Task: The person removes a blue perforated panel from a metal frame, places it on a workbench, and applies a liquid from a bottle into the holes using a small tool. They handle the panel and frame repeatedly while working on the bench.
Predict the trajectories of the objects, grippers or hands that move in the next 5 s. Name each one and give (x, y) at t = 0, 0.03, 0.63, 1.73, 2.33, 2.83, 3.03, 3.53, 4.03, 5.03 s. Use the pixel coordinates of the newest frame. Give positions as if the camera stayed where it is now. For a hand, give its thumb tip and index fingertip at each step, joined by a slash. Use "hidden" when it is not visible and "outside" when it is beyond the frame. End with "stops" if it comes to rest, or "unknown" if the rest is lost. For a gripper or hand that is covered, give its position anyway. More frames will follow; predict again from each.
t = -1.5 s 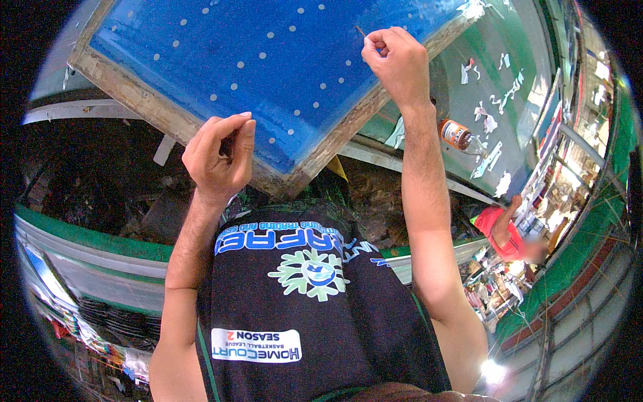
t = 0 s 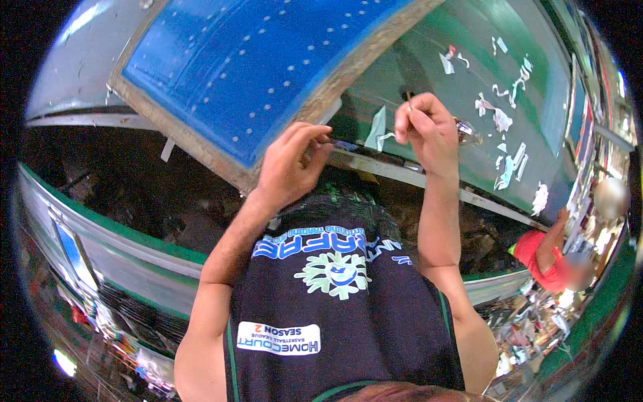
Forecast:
thin wooden stick: (410, 102) (421, 107) hidden (523, 166) (535, 169) hidden hidden hidden hidden (514, 124)
glass bottle of amber liquid: (465, 133) (465, 133) (424, 118) (487, 101) (509, 102) (506, 88) (509, 88) (507, 84) (500, 85) (455, 117)
left hand: (323, 146)/(323, 128) (336, 148)/(337, 130) (426, 144)/(436, 100) (460, 85)/(525, 90) (479, 76)/(537, 84) (471, 58)/(534, 63) (476, 60)/(536, 61) (484, 68)/(539, 63) (469, 67)/(529, 63) (450, 132)/(449, 96)
right hand: (412, 108)/(407, 109) (424, 117)/(420, 117) (478, 165)/(472, 166) (523, 178)/(532, 174) (531, 171)/(543, 174) (522, 159)/(534, 163) (523, 157)/(536, 160) (523, 157)/(534, 160) (524, 159)/(529, 156) (521, 130)/(511, 129)

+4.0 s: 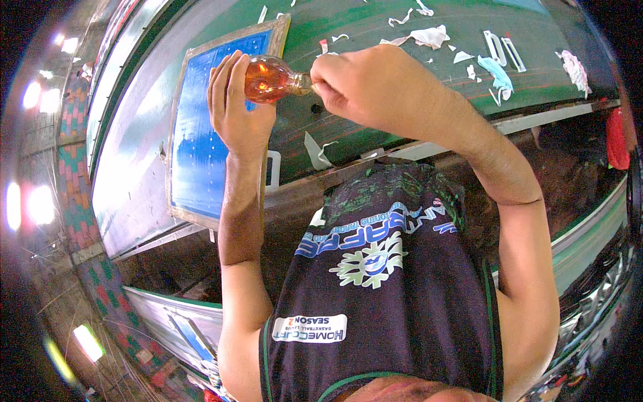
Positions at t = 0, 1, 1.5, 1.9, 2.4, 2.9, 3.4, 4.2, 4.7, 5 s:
thin wooden stick: hidden (339, 62) (268, 86) (281, 100) (303, 90) (313, 88) (310, 91) stops
glass bottle of amber liquid: (267, 79) (367, 89) (368, 75) (370, 58) stops
left hand: (269, 84)/(248, 56) (394, 100)/(366, 76) (424, 86)/(403, 69) (323, 183)/(316, 181) (277, 180)/(268, 177) (284, 179)/(276, 176) stops
right hand: (325, 87)/(333, 76) (342, 59)/(346, 66) (272, 85)/(275, 88) (285, 97)/(291, 95) (308, 92)/(313, 88) (318, 91)/(322, 88) stops

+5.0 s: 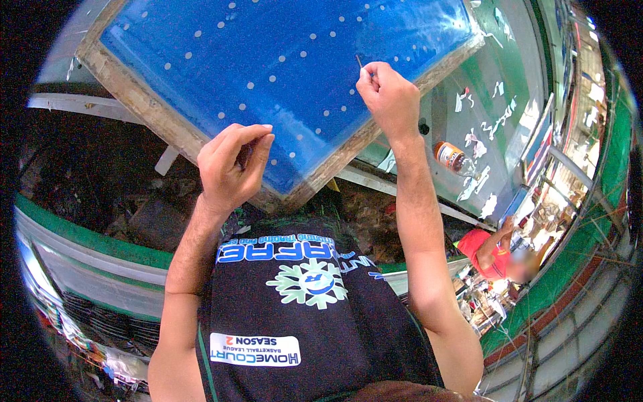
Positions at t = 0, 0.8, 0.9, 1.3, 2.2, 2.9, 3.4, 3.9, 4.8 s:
thin wooden stick: (360, 62) (364, 63) (367, 62) (375, 57) (366, 63) (359, 65) (360, 64) (367, 60) (366, 61)

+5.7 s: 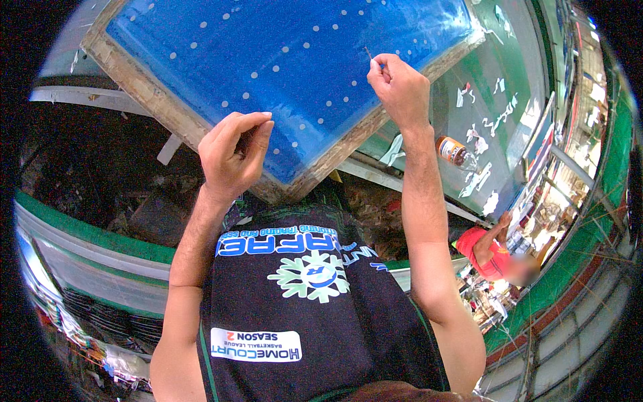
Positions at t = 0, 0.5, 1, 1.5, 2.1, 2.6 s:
thin wooden stick: (369, 54) (376, 58) (360, 74) (365, 119) (366, 121) (375, 121)
left hand: (269, 123)/(266, 116) (270, 122)/(267, 116) (261, 131)/(259, 126) (301, 155)/(302, 145) (229, 132)/(230, 126) (202, 116)/(210, 108)
right hand: (372, 65)/(377, 65) (376, 69)/(380, 70) (364, 83)/(360, 84) (370, 126)/(363, 124) (379, 123)/(372, 127) (386, 123)/(379, 127)

